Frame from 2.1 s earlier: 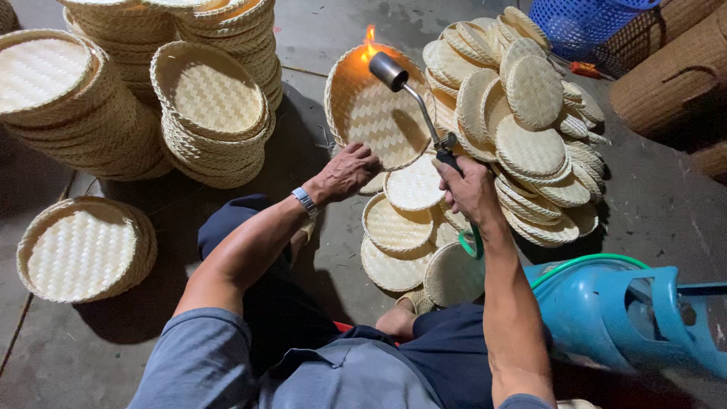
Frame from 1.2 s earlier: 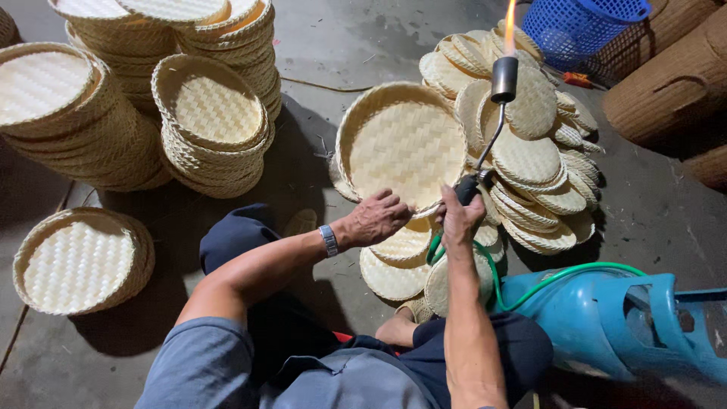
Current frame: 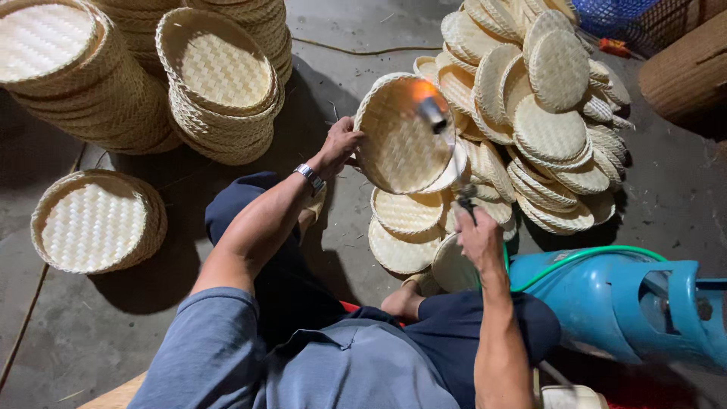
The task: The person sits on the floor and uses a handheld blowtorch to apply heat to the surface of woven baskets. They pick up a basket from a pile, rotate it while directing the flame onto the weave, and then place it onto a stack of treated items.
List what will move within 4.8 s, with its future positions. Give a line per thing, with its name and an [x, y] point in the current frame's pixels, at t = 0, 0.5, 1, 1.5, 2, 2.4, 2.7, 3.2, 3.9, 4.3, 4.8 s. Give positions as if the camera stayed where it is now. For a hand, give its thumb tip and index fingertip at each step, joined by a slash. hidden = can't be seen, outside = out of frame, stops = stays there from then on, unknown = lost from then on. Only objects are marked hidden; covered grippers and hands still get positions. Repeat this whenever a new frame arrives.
gas blowtorch with green hose: [457, 168] [466, 165] [473, 156] [472, 168] [456, 193] [440, 203] [449, 191] [476, 198] [427, 191] [441, 206] [442, 215]
round woven bamboo basket: [404, 134] [397, 114] [396, 111] [397, 99] [385, 82] [381, 83] [381, 103] [381, 150] [371, 129] [363, 99] [366, 105]
left hand: [365, 134]/[363, 131] [357, 128]/[356, 123] [354, 126]/[353, 120] [356, 120]/[352, 114] [346, 112]/[341, 104] [339, 105]/[329, 90] [344, 110]/[346, 79] [364, 152]/[379, 132] [338, 111]/[344, 118] [316, 90]/[325, 95] [315, 87]/[325, 91]
right hand: [456, 208]/[457, 224] [461, 203]/[458, 222] [470, 193]/[467, 205] [470, 203]/[465, 216] [460, 229]/[462, 248] [455, 238]/[454, 256] [458, 230]/[456, 244] [479, 229]/[478, 249] [439, 229]/[438, 246] [453, 241]/[452, 258] [459, 244]/[461, 262]

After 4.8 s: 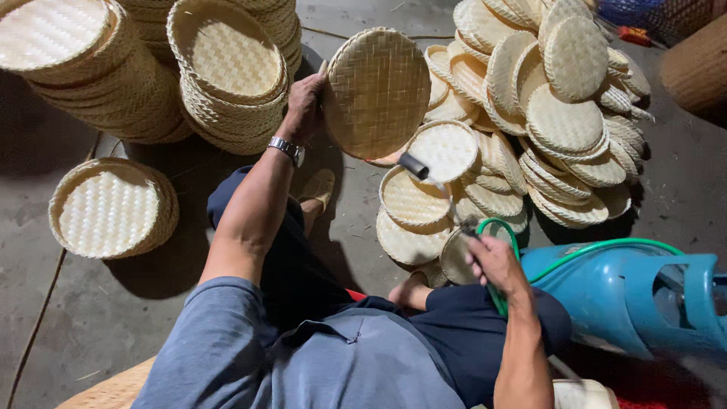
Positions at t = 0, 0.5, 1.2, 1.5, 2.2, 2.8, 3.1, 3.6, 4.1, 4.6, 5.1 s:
gas blowtorch with green hose: [451, 207] [443, 191] [481, 173] [488, 158] [505, 120] [558, 140] [559, 141] [558, 131] [528, 157] [482, 179] [474, 194]
round woven bamboo basket: [376, 94] [383, 100] [100, 148] [85, 187] [99, 215] stops
round woven bamboo basket: [442, 152] [442, 152] [442, 152] [442, 152] [442, 152] [442, 152] [442, 152] [438, 147] [422, 103] [401, 53] [381, 79]
left hand: [325, 75]/[335, 80] [343, 82]/[352, 84] [153, 182]/[137, 162] [140, 204]/[128, 195] [167, 197]/[133, 180] [380, 147]/[383, 130] [427, 184]/[419, 186] [427, 165]/[429, 173] [403, 133]/[397, 135] [371, 87]/[363, 90] [345, 97]/[343, 97]
right hand: [468, 237]/[470, 255] [462, 221]/[463, 234] [480, 200]/[481, 213] unknown

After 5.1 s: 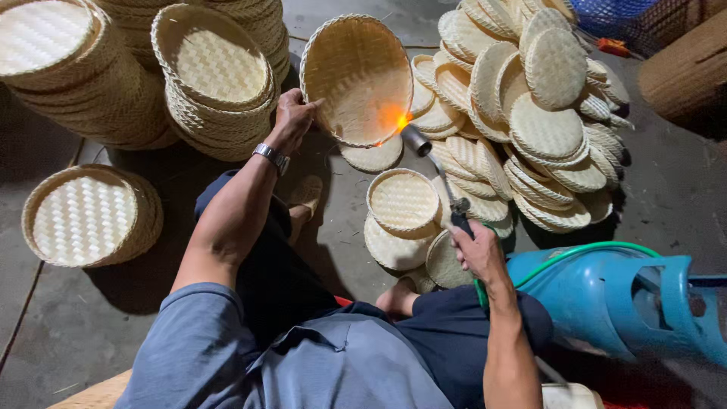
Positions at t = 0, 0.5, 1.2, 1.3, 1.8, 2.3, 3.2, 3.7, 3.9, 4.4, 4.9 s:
gas blowtorch with green hose: [445, 187] [426, 191] [462, 183] [471, 171] [471, 163] [469, 166] [536, 136] [501, 159] [511, 157] [422, 201] [424, 200]
round woven bamboo basket: [356, 81] [370, 95] [371, 92] [372, 93] [375, 108] [381, 112] [440, 147] [426, 214] [414, 201] [387, 112] [377, 92]
left hand: [323, 98]/[320, 97] [334, 106]/[323, 110] [332, 97]/[323, 100] [331, 98]/[321, 101] [335, 109]/[327, 105] [340, 113]/[329, 112] [380, 155]/[376, 147] [388, 177]/[399, 170] [382, 168]/[387, 167] [349, 118]/[346, 110] [336, 109]/[332, 99]
right hand: [452, 229]/[454, 241] [439, 228]/[442, 237] [468, 217]/[471, 233] [472, 212]/[472, 226] [473, 199]/[474, 216] [467, 202]/[468, 218] [482, 180]/[497, 182] [483, 213]/[492, 209] [497, 196]/[496, 206] [444, 234]/[447, 247] [445, 230]/[446, 243]

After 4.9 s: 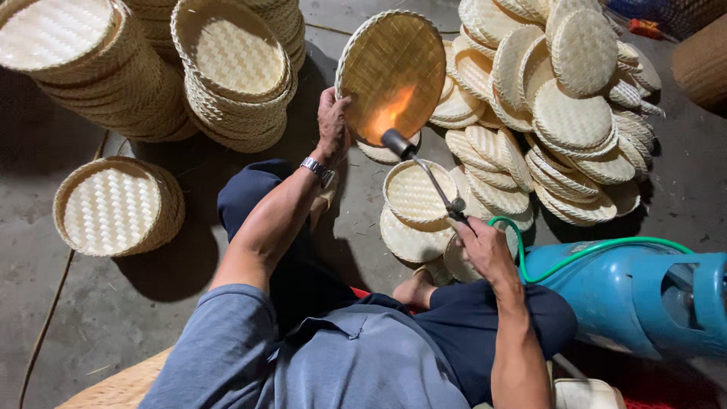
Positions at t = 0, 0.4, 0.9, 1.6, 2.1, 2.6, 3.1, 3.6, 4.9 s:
gas blowtorch with green hose: [438, 191] [439, 171] [467, 178] [480, 163] [474, 150] [467, 159] [502, 188] [455, 169] [487, 163]
round woven bamboo basket: [391, 80] [393, 83] [380, 69] [380, 85] [389, 114] [392, 138] [371, 152] [374, 131] [385, 98]
left hand: [348, 98]/[345, 87] [351, 99]/[348, 89] [338, 86]/[334, 79] [336, 87]/[331, 83] [350, 101]/[347, 99] [370, 122]/[368, 101] [368, 160]/[368, 159] [356, 111]/[355, 118] [331, 82]/[338, 88]
right hand: [460, 222]/[461, 235] [459, 201]/[455, 212] [476, 212]/[473, 227] [488, 196]/[484, 215] [480, 183]/[476, 201] [474, 199]/[470, 218] [507, 220]/[499, 241] [461, 202]/[456, 219] [498, 196]/[493, 218]

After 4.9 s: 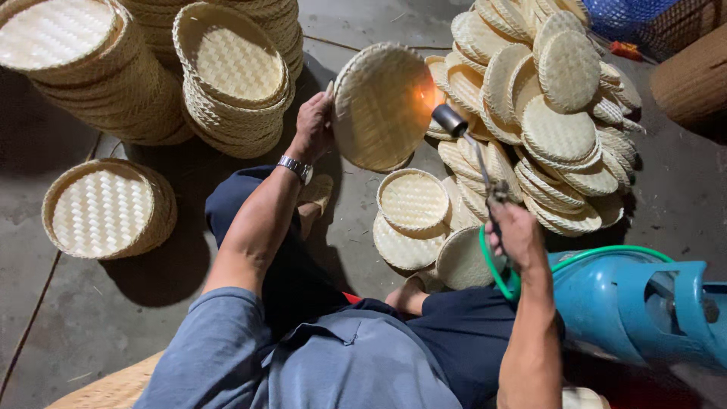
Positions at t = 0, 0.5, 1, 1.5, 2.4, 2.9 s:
gas blowtorch with green hose: [483, 170] [461, 191] [446, 197] [459, 187] [469, 150] [457, 179]
round woven bamboo basket: [384, 107] [374, 86] [356, 73] [366, 81] [385, 118] [371, 109]
left hand: [332, 90]/[338, 97] [317, 88]/[329, 86] [303, 83]/[315, 78] [310, 84]/[319, 88] [352, 102]/[359, 107] [335, 95]/[342, 94]
right hand: [493, 202]/[488, 223] [480, 225]/[475, 247] [459, 233]/[456, 251] [474, 216]/[473, 238] [488, 183]/[487, 206] [476, 213]/[480, 236]

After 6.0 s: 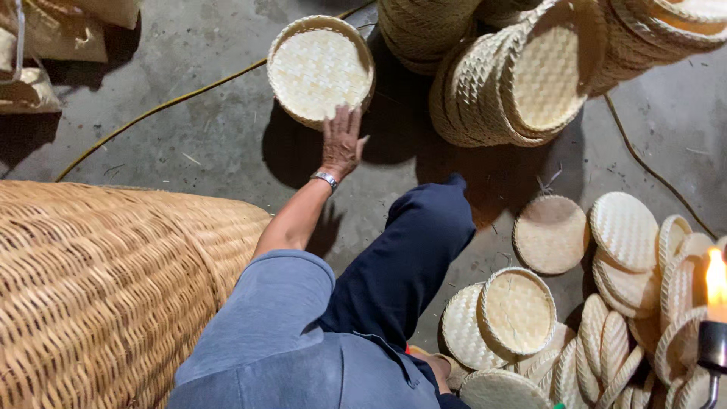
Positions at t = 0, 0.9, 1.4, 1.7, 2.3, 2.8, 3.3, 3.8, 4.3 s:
gas blowtorch with green hose: [713, 364] outside outside outside outside [641, 381] [698, 399] outside outside
round woven bamboo basket: [518, 311] [518, 311] [523, 297] [553, 259] [551, 260] [632, 249] [628, 248] [633, 243] [639, 238]
left hand: [366, 138]/[357, 106] [522, 277]/[539, 251] [504, 281]/[499, 283] [509, 267]/[524, 263] [555, 229]/[547, 230] [621, 188]/[632, 187] [631, 199]/[647, 193] [636, 190]/[650, 185] [623, 174]/[639, 172]
right hand: [641, 386]/[623, 396] outside outside outside outside outside outside outside outside

